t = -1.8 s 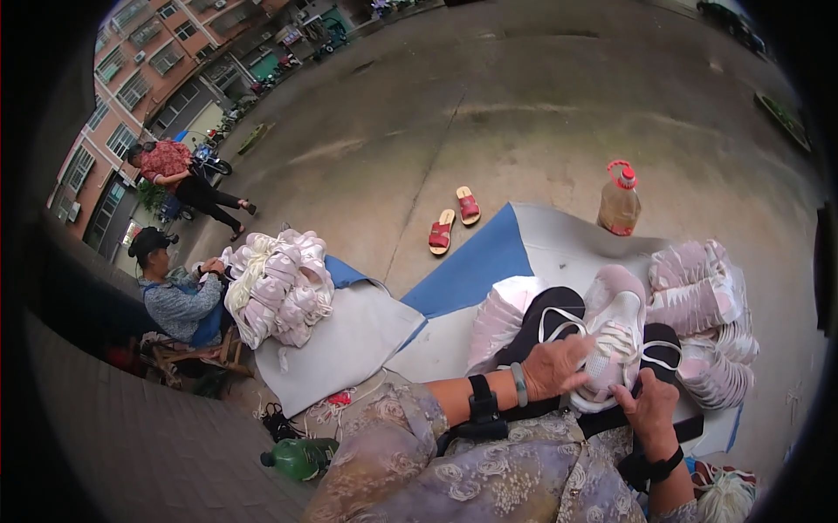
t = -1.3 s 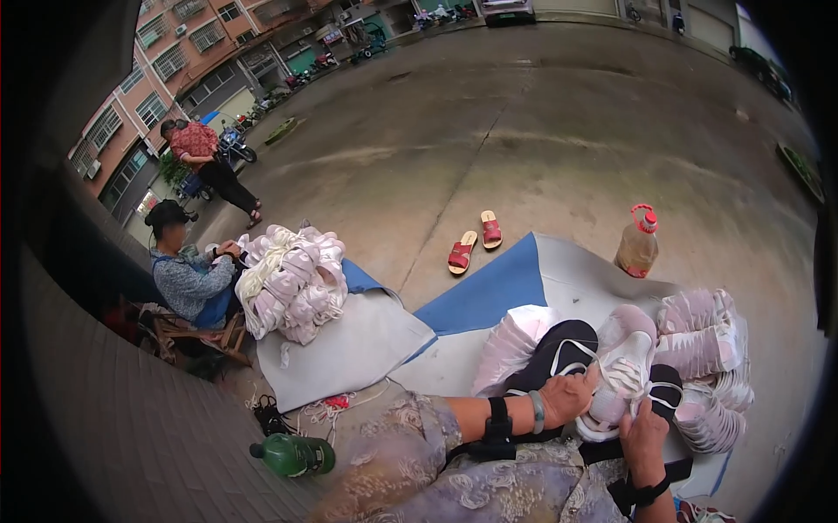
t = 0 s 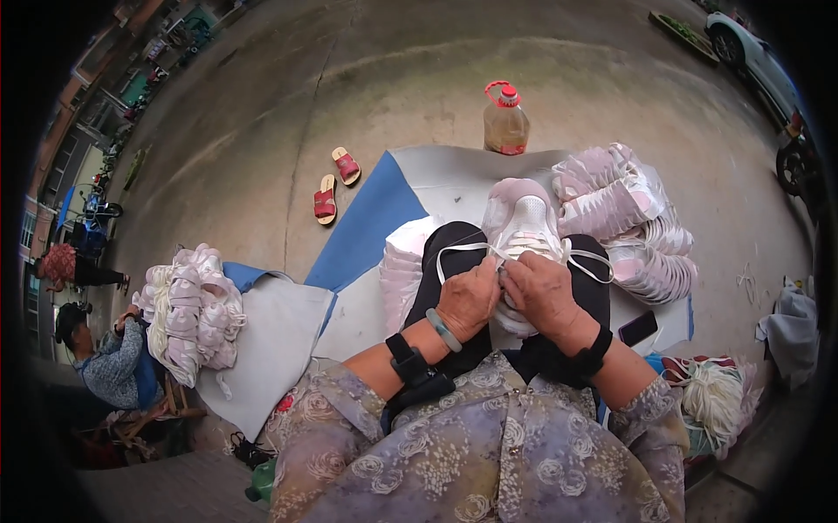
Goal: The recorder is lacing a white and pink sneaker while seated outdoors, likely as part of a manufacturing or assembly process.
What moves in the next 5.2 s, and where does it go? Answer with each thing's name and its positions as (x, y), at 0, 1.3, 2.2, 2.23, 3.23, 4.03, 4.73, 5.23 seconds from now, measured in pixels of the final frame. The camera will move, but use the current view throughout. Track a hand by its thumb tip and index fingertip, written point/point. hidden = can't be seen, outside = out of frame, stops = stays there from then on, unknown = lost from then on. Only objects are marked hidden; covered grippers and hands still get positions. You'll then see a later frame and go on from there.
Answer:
white and pink sneaker upper: (524, 238) (523, 258) (521, 258) (523, 258) (519, 239) (522, 261) stops
white shoelace: (524, 245) (534, 278) (540, 282) (540, 282) (559, 259) (499, 280) (520, 277) (530, 273)
left hand: (496, 278)/(494, 262) (495, 279)/(489, 256) (496, 282)/(492, 239) (496, 282)/(493, 239) (538, 284)/(535, 274) (384, 298)/(379, 300) (485, 295)/(479, 279) (492, 302)/(487, 295)
right hand: (507, 279)/(514, 277) (635, 330)/(637, 329) (645, 319)/(644, 311) (651, 320)/(650, 312) (551, 293)/(553, 272) (555, 299)/(555, 270) (568, 262)/(566, 264) (565, 280)/(566, 270)

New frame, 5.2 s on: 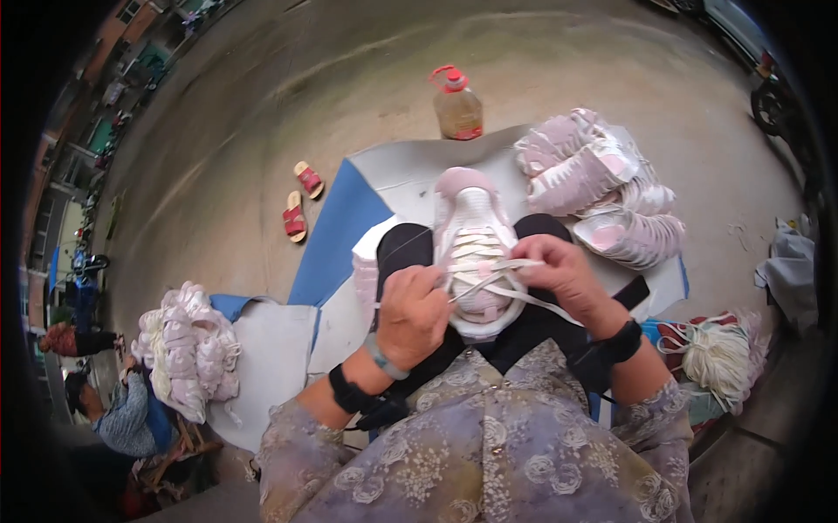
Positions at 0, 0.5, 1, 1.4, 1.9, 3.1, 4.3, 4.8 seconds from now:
white shoelace: (482, 272) (472, 291) (459, 287) (478, 278) (482, 280) (483, 250) (476, 248) (473, 247)
left hand: (450, 306)/(442, 301) (396, 380)/(383, 373) (348, 331)/(351, 334) (347, 313)/(347, 299) (328, 341)/(325, 327) (397, 260)/(407, 283) (434, 267)/(436, 273) (443, 267)/(444, 273)
right hand: (523, 273)/(524, 261) (507, 286)/(508, 264) (523, 298)/(530, 265) (555, 308)/(558, 293) (606, 317)/(598, 303) (553, 271)/(549, 276) (533, 271)/(538, 257) (473, 297)/(462, 303)

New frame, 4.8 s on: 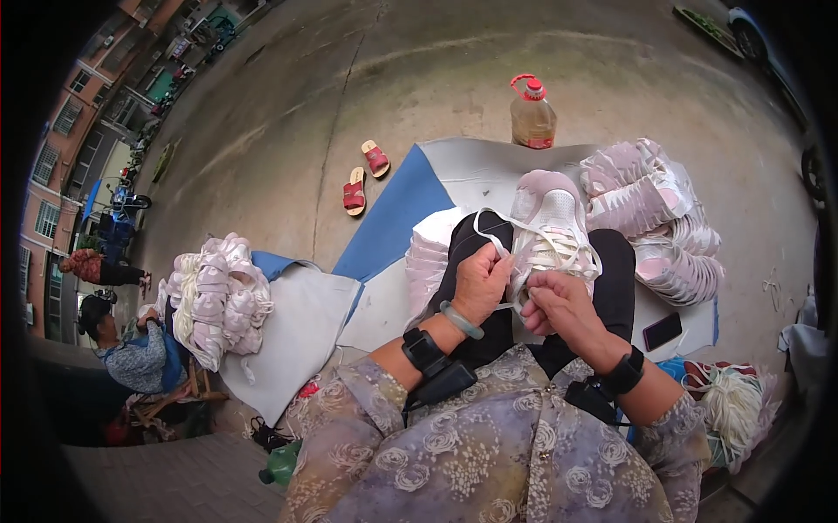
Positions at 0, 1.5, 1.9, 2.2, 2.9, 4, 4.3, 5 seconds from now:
white shoelace: (543, 243) (559, 259) (565, 256) (563, 254) (559, 265) (549, 255) (547, 255) (507, 259)
left hand: (511, 257)/(510, 263) (555, 291)/(558, 288) (565, 290)/(567, 296) (566, 285)/(569, 296) (490, 322)/(487, 332) (534, 325)/(523, 310) (523, 326)/(517, 322) (362, 284)/(368, 279)
right hand: (537, 289)/(524, 294) (624, 322)/(626, 322) (583, 275)/(582, 280) (578, 281)/(580, 283) (592, 277)/(599, 260) (582, 309)/(591, 281) (581, 309)/(587, 280) (602, 304)/(603, 278)

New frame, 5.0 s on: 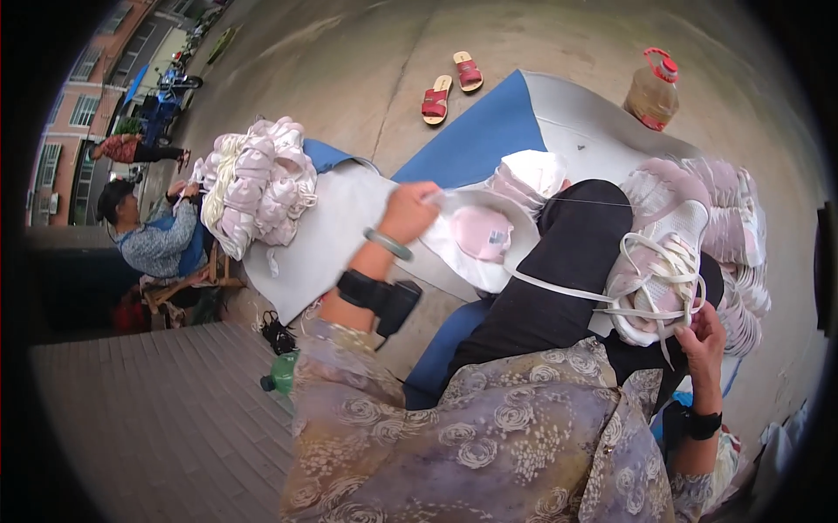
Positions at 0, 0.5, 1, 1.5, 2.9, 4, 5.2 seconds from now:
white and pink sneaker upper: (659, 261) (656, 252) (657, 242) (657, 242) hidden hidden hidden
white and pink sneaker upper: (479, 235) (523, 180) (592, 205) (598, 201) (646, 276) (654, 253) (651, 254)
left hand: (443, 210)/(450, 206) (470, 87)/(483, 88) (567, 97)/(565, 105) (515, 254)/(512, 260) (594, 281)/(599, 256) (642, 266)/(642, 231) (611, 259)/(616, 225)
right hand: (679, 329)/(688, 302) (686, 318)/(693, 297) (562, 268)/(568, 264) (577, 266)/(576, 269) (678, 330)/(668, 291) (670, 283)/(683, 238) (689, 454)/(690, 457)

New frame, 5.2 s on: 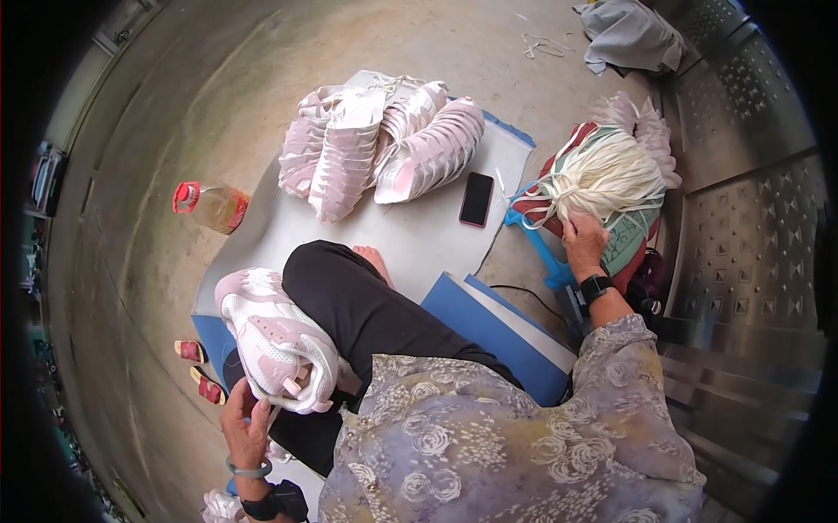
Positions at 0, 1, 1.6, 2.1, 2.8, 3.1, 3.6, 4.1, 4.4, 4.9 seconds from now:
white and pink sneaker upper: (278, 340) (233, 351) (233, 351) (243, 347) (247, 351) (247, 351) (265, 339) (277, 333) (281, 331) (291, 326)
white shoelace: (566, 216) (228, 444) (283, 319) (294, 304) (271, 316) (250, 341) (259, 333) stops
left hand: (265, 402)/(249, 378) (201, 461)/(242, 363) (228, 381)/(238, 380) (277, 380)/(278, 376) (258, 356)/(257, 352) (251, 350)/(249, 346) (262, 344)/(249, 343) (260, 339)/(248, 340) (259, 339)/(247, 342) (262, 353)/(248, 346)
right hand: (566, 222)/(570, 219) (230, 438)/(235, 434) (373, 198)/(361, 178) (308, 375)/(264, 351) (290, 272)/(293, 262) (259, 340)/(250, 337) (273, 321)/(266, 320) stops

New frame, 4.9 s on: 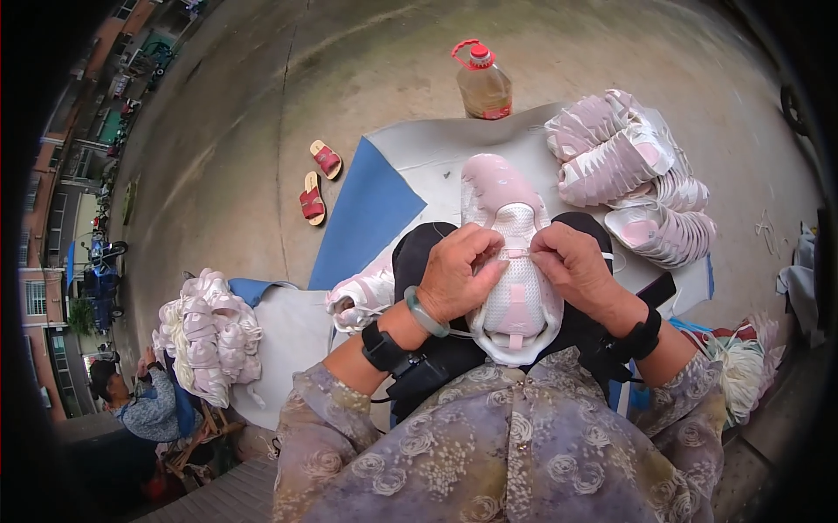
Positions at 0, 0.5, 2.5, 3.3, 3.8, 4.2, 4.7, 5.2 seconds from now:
white shoelace: (516, 254) (510, 253) (508, 242) (532, 253) (535, 247) (533, 246) (530, 246) (526, 248)
left hand: (501, 268)/(497, 249) (504, 255)/(499, 246) (102, 276)/(104, 264) (505, 297)/(504, 289) (509, 293)/(508, 277) (509, 292)/(506, 277) (509, 293)/(507, 276) (512, 285)/(514, 270)
right hand: (536, 258)/(537, 249) (520, 252)/(525, 249) unknown

